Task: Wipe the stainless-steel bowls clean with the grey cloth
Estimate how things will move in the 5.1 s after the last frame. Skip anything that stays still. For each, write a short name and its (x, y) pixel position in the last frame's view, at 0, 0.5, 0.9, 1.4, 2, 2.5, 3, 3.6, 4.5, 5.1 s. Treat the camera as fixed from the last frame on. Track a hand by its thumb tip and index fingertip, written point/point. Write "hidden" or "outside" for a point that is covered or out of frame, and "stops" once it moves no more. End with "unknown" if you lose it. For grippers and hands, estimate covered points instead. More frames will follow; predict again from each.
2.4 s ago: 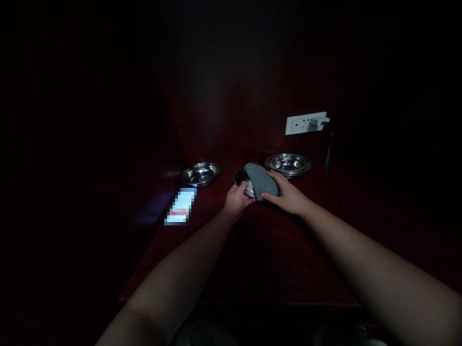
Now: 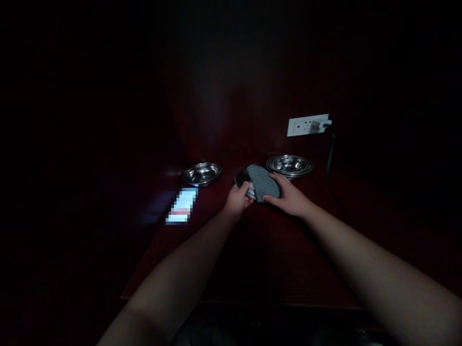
grey cloth: (263, 183) (261, 185) (263, 183) (262, 183) (263, 185) (264, 182) (258, 191) (260, 189) stops
right hand: (263, 198)/(266, 175) (262, 202)/(264, 177) (263, 194)/(266, 175) (262, 198)/(264, 176) (263, 199)/(264, 176) (264, 196)/(266, 174) (263, 208)/(260, 180) (268, 202)/(261, 178) (272, 200)/(263, 177) (273, 199)/(265, 176)

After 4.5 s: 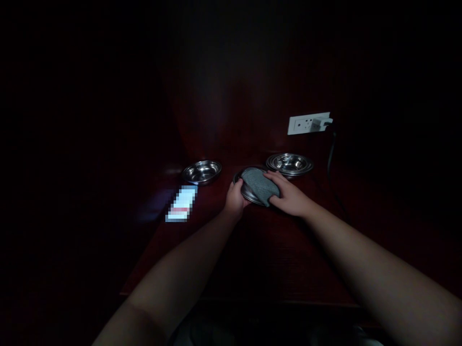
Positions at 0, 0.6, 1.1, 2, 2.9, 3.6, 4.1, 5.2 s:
left hand: (244, 179)/(246, 176) (256, 183)/(250, 177) (256, 186)/(249, 177) (249, 178)/(248, 176) stops
right hand: (272, 199)/(263, 176) (273, 198)/(266, 175) (264, 198)/(263, 174) stops

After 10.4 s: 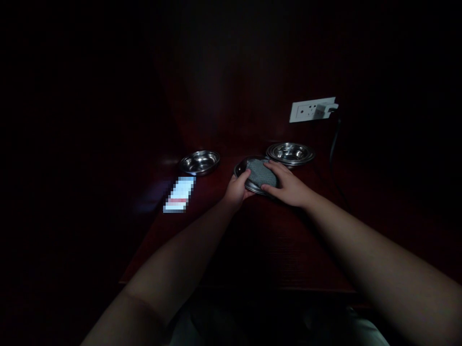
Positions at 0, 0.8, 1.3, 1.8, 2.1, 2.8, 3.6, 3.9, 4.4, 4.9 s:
left hand: (252, 169)/(250, 167) (251, 170)/(250, 168) (240, 168)/(245, 170) stops
right hand: (262, 188)/(262, 164) (262, 188)/(262, 164) (262, 186)/(262, 164) (268, 174)/(266, 164) (269, 172)/(266, 163) (265, 182)/(265, 166) (268, 174)/(266, 165) (268, 176)/(266, 165) (264, 182)/(263, 166) (267, 174)/(267, 164)

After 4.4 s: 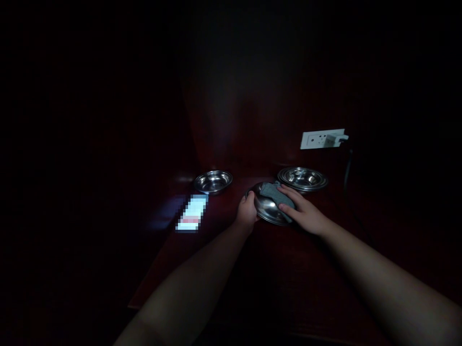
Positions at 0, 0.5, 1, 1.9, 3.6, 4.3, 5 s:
stainless-steel bowl: (271, 204) (271, 203) (270, 203) (263, 193) (274, 191) (274, 198) hidden
grey cloth: (277, 197) (279, 194) (280, 193) (286, 190) (299, 197) (289, 183) (273, 195)
left hand: (252, 191)/(255, 192) (252, 192)/(255, 192) (251, 190)/(254, 190) (265, 192)/(259, 185) (249, 188)/(259, 183) (262, 197)/(256, 188) unknown
right hand: (279, 205)/(276, 189) (281, 198)/(280, 187) (283, 198)/(276, 187) (290, 191)/(279, 184) (297, 190)/(291, 188) (295, 190)/(289, 188) (276, 203)/(268, 206)

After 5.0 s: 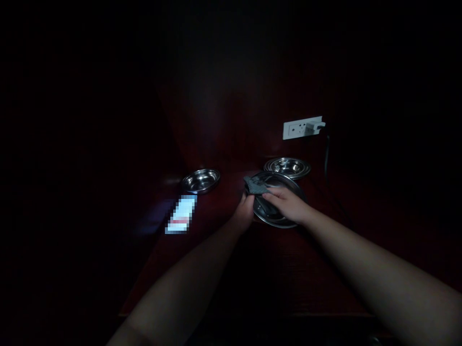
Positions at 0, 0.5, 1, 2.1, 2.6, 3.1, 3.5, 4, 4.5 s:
stainless-steel bowl: hidden hidden (262, 188) (260, 189) (270, 195) stops
grey cloth: (258, 187) (261, 202) (258, 201) (259, 201) (264, 203) (268, 189) (270, 189) stops
right hand: (261, 195)/(255, 199) (267, 212)/(264, 218) (264, 213)/(257, 212) (264, 214)/(255, 215) (260, 209)/(245, 200) (267, 207)/(259, 185) (277, 204)/(265, 185) (276, 205)/(264, 186) (270, 205)/(265, 187)

